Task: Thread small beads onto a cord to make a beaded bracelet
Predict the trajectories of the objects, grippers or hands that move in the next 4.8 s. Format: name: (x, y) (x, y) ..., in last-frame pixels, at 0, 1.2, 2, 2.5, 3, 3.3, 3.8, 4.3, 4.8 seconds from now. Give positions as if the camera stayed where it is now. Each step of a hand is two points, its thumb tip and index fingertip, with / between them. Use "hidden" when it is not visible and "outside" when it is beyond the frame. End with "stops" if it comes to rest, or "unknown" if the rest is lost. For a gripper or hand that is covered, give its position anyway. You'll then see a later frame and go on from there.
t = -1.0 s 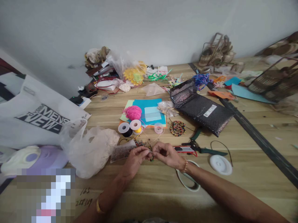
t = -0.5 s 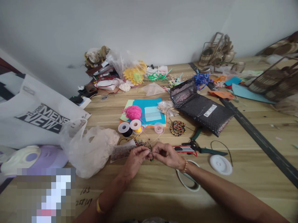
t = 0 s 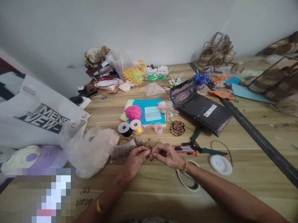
left hand: (150, 152)/(150, 153) (150, 152)/(149, 155) (151, 155)/(150, 157) (143, 148)/(144, 148) (140, 149)/(143, 150) (140, 150)/(143, 150) (145, 147)/(149, 146) (145, 147)/(148, 147) (141, 149)/(145, 148)
right hand: (152, 155)/(153, 157) (151, 155)/(152, 156) (152, 157)/(152, 155) (153, 150)/(154, 152) (153, 149)/(155, 151) (154, 147)/(156, 149) (156, 145)/(158, 147) stops

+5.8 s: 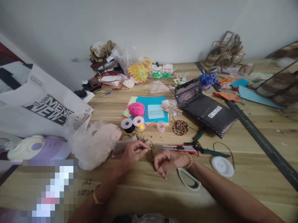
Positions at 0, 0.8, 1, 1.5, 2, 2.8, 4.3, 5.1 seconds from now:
right hand: (159, 173)/(161, 172) (155, 149)/(157, 152) (154, 149)/(157, 153) (155, 151)/(156, 153) (154, 153)/(157, 156) stops

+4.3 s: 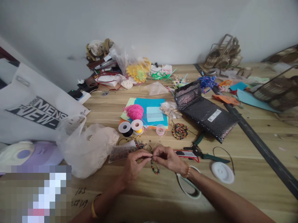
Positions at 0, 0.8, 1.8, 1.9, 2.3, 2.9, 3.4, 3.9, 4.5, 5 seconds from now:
left hand: (151, 158)/(153, 158) (150, 157)/(151, 161) (150, 156)/(151, 158) (145, 153)/(148, 153) (143, 150)/(147, 150) (145, 149)/(148, 150) (150, 154)/(149, 155) (152, 155)/(151, 156) stops
right hand: (152, 159)/(155, 160) (153, 161)/(154, 162) (154, 158)/(156, 159) (155, 156)/(157, 158) (156, 153)/(159, 155) (156, 153)/(158, 155) (155, 157)/(156, 158) (153, 158)/(155, 159) stops

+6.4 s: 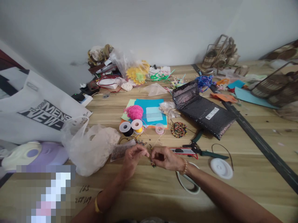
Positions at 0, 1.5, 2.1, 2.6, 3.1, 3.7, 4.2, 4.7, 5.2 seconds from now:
left hand: (146, 151)/(146, 155) (142, 146)/(145, 147) (149, 150)/(149, 151) (150, 149)/(149, 151) (151, 151)/(149, 152) (152, 152)/(151, 153) stops
right hand: (152, 161)/(153, 161) (154, 150)/(155, 152) (154, 152)/(155, 155) (153, 154)/(154, 157) stops

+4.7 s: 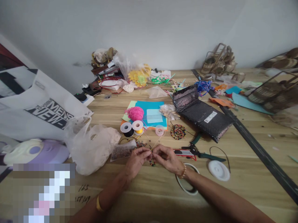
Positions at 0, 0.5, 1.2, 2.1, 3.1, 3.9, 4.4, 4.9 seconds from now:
left hand: (152, 153)/(151, 153) (151, 154)/(150, 154) (151, 154)/(150, 155) (151, 155)/(150, 155) (148, 151)/(147, 153) (159, 145)/(163, 143) (169, 129)/(170, 130) (169, 129)/(171, 130)
right hand: (153, 155)/(153, 158) (153, 156)/(153, 158) (152, 156)/(153, 158) (152, 157)/(153, 158) (152, 157)/(152, 154) (153, 161)/(151, 166) (153, 162)/(148, 166) (153, 162)/(149, 166)

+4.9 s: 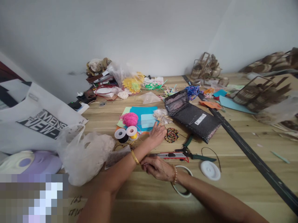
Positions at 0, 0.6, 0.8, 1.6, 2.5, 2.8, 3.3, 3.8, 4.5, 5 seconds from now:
small shiny gold bead: hidden hidden hidden hidden hidden hidden hidden hidden (158, 135) (154, 141)
left hand: (163, 133)/(164, 134) (150, 142)/(149, 143) (145, 152)/(144, 153) (147, 158)/(148, 158) (144, 154)/(145, 158) (145, 156)/(145, 157) (146, 155)/(146, 158) (144, 153)/(143, 157) stops
right hand: (147, 167)/(143, 171) (147, 157)/(146, 159) (147, 155)/(147, 157) (148, 155)/(146, 149) (147, 159)/(145, 149) (149, 159)/(146, 148) (146, 165)/(141, 152) (164, 132)/(165, 133) (160, 137)/(159, 137) (156, 143)/(157, 144)

